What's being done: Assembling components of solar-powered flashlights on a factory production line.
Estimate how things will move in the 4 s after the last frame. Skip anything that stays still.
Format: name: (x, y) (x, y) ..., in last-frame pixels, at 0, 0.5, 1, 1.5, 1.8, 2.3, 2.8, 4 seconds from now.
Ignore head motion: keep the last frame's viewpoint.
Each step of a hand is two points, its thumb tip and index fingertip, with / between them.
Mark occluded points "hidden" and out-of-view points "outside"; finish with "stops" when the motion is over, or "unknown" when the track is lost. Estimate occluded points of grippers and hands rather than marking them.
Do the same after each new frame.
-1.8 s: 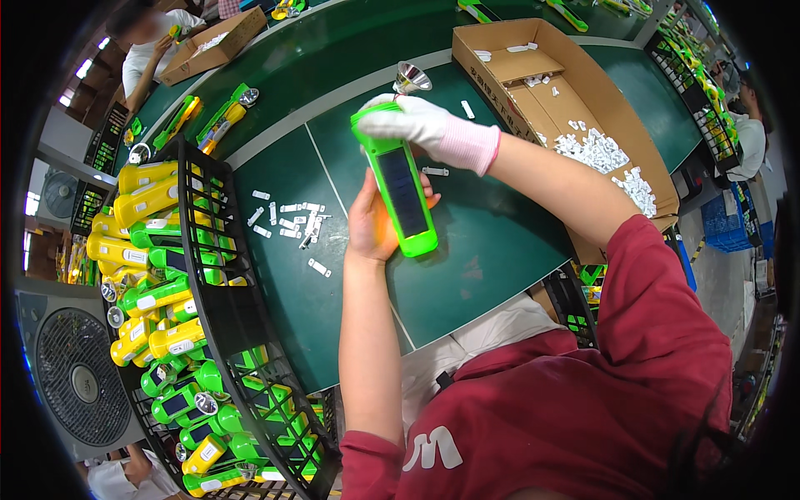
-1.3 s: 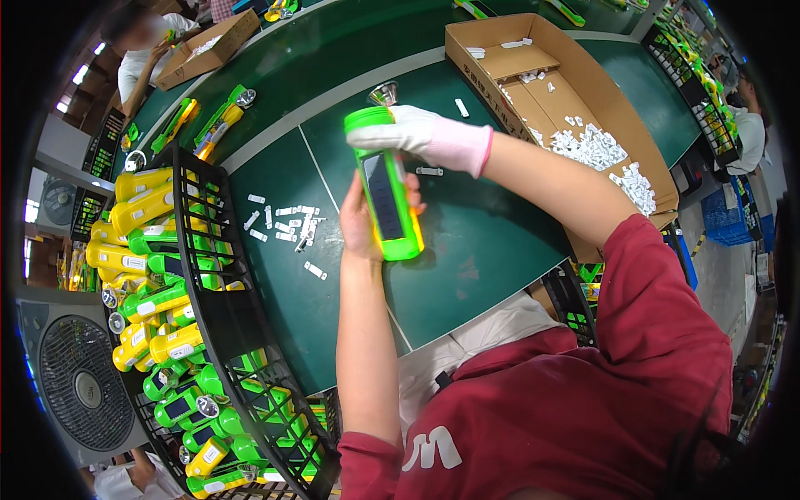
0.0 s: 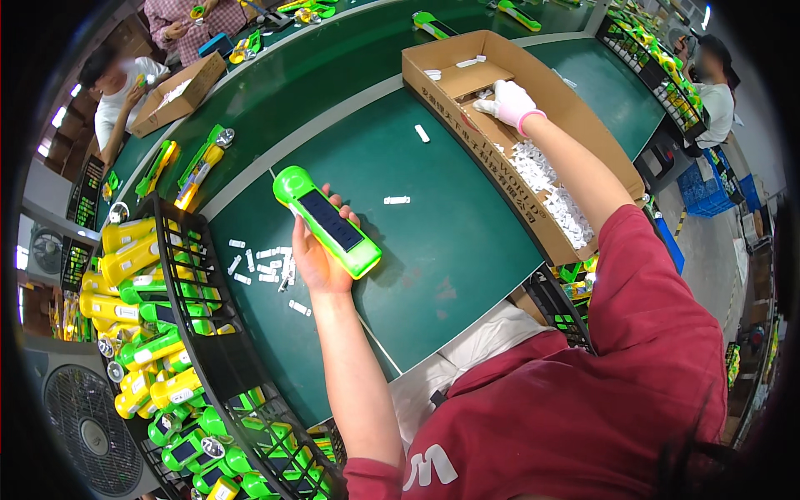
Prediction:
left hand: (302, 217)/(326, 186) (308, 216)/(325, 200) (329, 215)/(322, 201) (349, 208)/(320, 198) (353, 211)/(320, 199) (351, 216)/(313, 204) stops
right hand: (476, 103)/(493, 98) (484, 98)/(492, 98) (432, 102)/(442, 107) (336, 199)/(333, 195) (339, 200)/(337, 195) (331, 205)/(335, 195) (327, 209)/(334, 202) (317, 213)/(311, 191)

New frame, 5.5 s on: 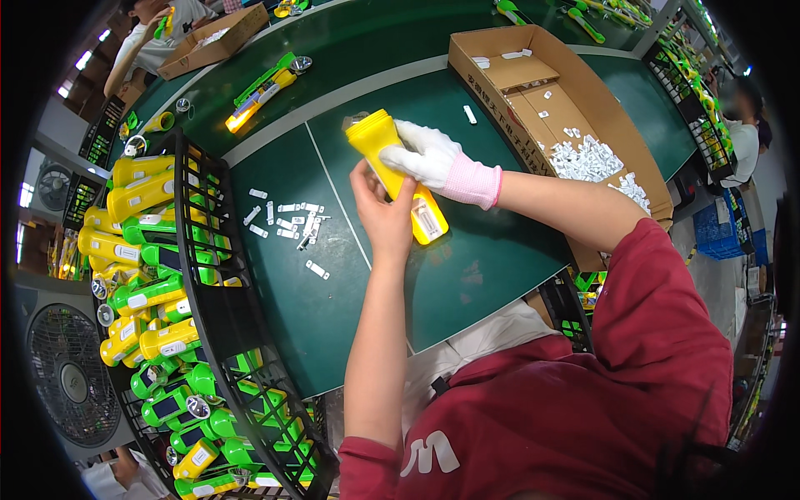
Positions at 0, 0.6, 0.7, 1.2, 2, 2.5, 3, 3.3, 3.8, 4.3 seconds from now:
green and yellow solar flashlight: (398, 177) (398, 178) (399, 180) (395, 176) (348, 34) (370, 35) (388, 37) stops
green and yellow solar flashlight: (261, 94) (261, 94) (261, 94) (261, 94) (261, 94) (261, 94) (219, 59) (218, 51) (359, 158) (384, 160)
left hand: (413, 177)/(376, 156) (414, 179)/(370, 159) (414, 180)/(370, 161) (409, 176)/(369, 157) (366, 155)/(358, 143) (353, 146)/(347, 139) (353, 143)/(347, 133) (350, 143)/(350, 136) (323, 158)/(364, 134) (358, 161)/(379, 142)
right hand: (386, 154)/(382, 141) (384, 159)/(381, 139) (384, 157)/(380, 141) (377, 152)/(375, 140) (324, 56)/(353, 47) (313, 39)/(319, 33) (266, 84)/(246, 72) (266, 83)/(254, 73) (377, 181)/(353, 177) (396, 189)/(395, 142)

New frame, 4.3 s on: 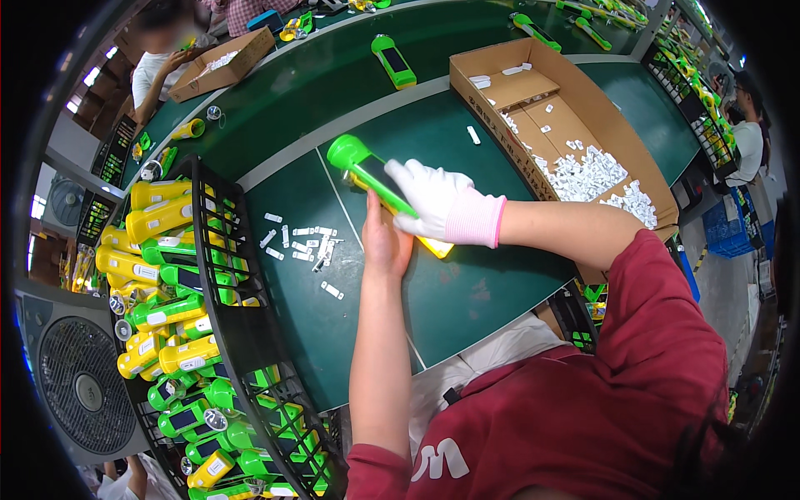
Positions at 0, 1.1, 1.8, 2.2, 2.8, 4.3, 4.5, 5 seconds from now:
green and yellow solar flashlight: (388, 194) (362, 199) (353, 197) (365, 189) (358, 190) (375, 194) (364, 192) (376, 177)
left hand: (365, 190)/(384, 171) (337, 195)/(349, 177) (329, 198)/(339, 177) (343, 191)/(348, 171) (332, 197)/(341, 172) (365, 180)/(389, 169) (354, 181)/(373, 170) (372, 167)/(392, 151)
right hand: (401, 216)/(399, 172) (388, 221)/(375, 175) (369, 228)/(363, 181) (388, 224)/(375, 174) (383, 230)/(371, 177) (421, 168)/(415, 160) (493, 72)/(484, 68) (503, 71)/(499, 70)

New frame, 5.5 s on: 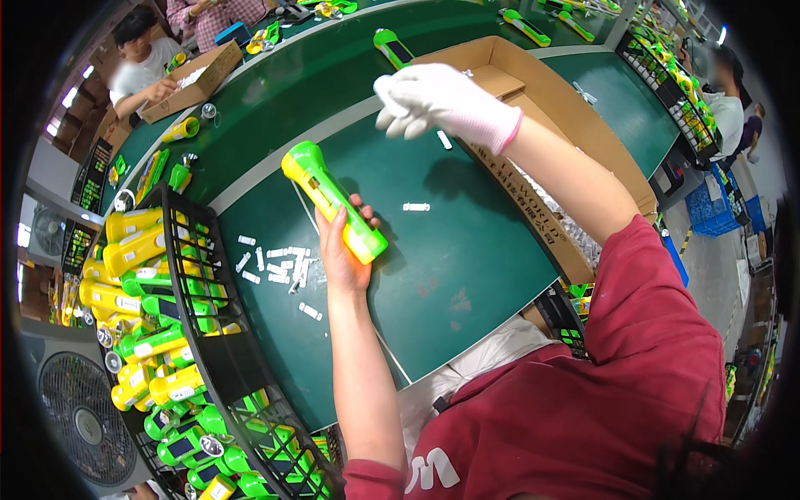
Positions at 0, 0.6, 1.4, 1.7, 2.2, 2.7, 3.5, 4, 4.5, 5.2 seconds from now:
green and yellow solar flashlight: (335, 203) (337, 208) (354, 208) (359, 209) (358, 211) (360, 212) (354, 215) (346, 221) (363, 230) (346, 230)
white oval plastic cover: (386, 92) (340, 184) (351, 190) (354, 192) (353, 193) (354, 195) (348, 197) (337, 205) (359, 211) (336, 215)
left hand: (340, 211)/(331, 188) (358, 223)/(331, 192) (369, 223)/(352, 190) (370, 224)/(357, 191) (370, 224)/(356, 193) (372, 228)/(355, 194) (367, 229)/(351, 196) (350, 222)/(345, 203) (368, 221)/(365, 211) (351, 219)/(358, 214)
right hand: (386, 91)/(393, 110) (338, 180)/(336, 174) (349, 183)/(347, 181) (351, 185)/(349, 183) (349, 185)/(345, 185) (351, 189)/(346, 187) (344, 190)/(340, 189) (344, 207)/(324, 172) (339, 177)/(345, 173) (334, 196)/(342, 163)

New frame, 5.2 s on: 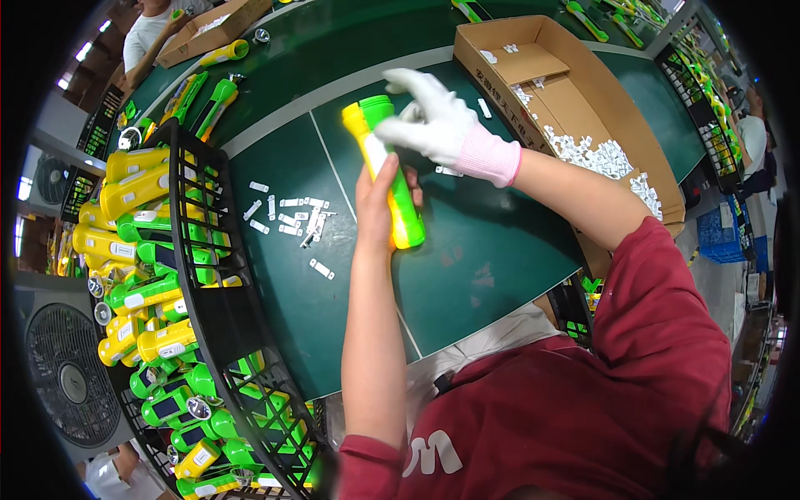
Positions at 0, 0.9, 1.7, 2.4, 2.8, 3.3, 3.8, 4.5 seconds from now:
green and yellow solar flashlight: (386, 172) (396, 171) (383, 168) (403, 164) stops
left hand: (395, 160)/(400, 157) (397, 164)/(421, 155) (364, 154)/(392, 139) (372, 160)/(405, 135) (370, 156)/(406, 136) (376, 160)/(408, 142) (376, 163)/(406, 144) (369, 165)/(406, 146)
right hand: (382, 129)/(391, 97) (394, 125)/(405, 130) (542, 98)/(546, 97) (424, 126)/(418, 127) (404, 126)/(396, 127) (405, 133)/(402, 134) (395, 139)/(390, 115) (386, 126)/(381, 116)

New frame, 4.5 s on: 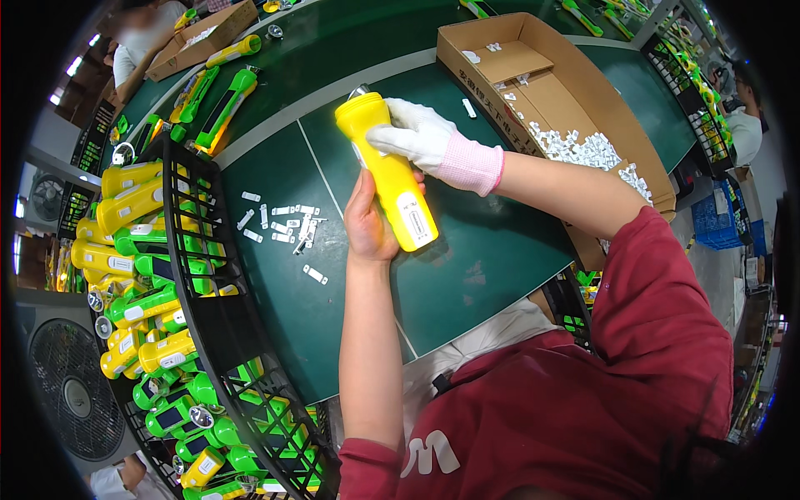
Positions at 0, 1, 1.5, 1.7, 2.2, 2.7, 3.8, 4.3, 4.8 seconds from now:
green and yellow solar flashlight: (386, 172) (387, 174) (382, 173) (386, 173) (389, 173) (382, 173) (318, 81) (333, 38) (351, 30)
green and yellow solar flashlight: (226, 110) (226, 110) (226, 110) (226, 110) (226, 110) (226, 110) (226, 110) (226, 110) (166, 89)
left hand: (355, 171)/(391, 151) (352, 172)/(388, 153) (352, 174)/(381, 151) (356, 173)/(383, 150) (361, 171)/(388, 150) (347, 172)/(380, 151) (275, 177)/(308, 140) (293, 155)/(321, 133) (290, 152)/(313, 132)
right hand: (369, 134)/(366, 124) (368, 137)/(366, 129) (363, 148)/(363, 124) (365, 145)/(366, 123) (370, 135)/(367, 129) (363, 144)/(359, 127) (304, 83)/(324, 100) (323, 31)/(330, 33) (236, 103)/(227, 101)

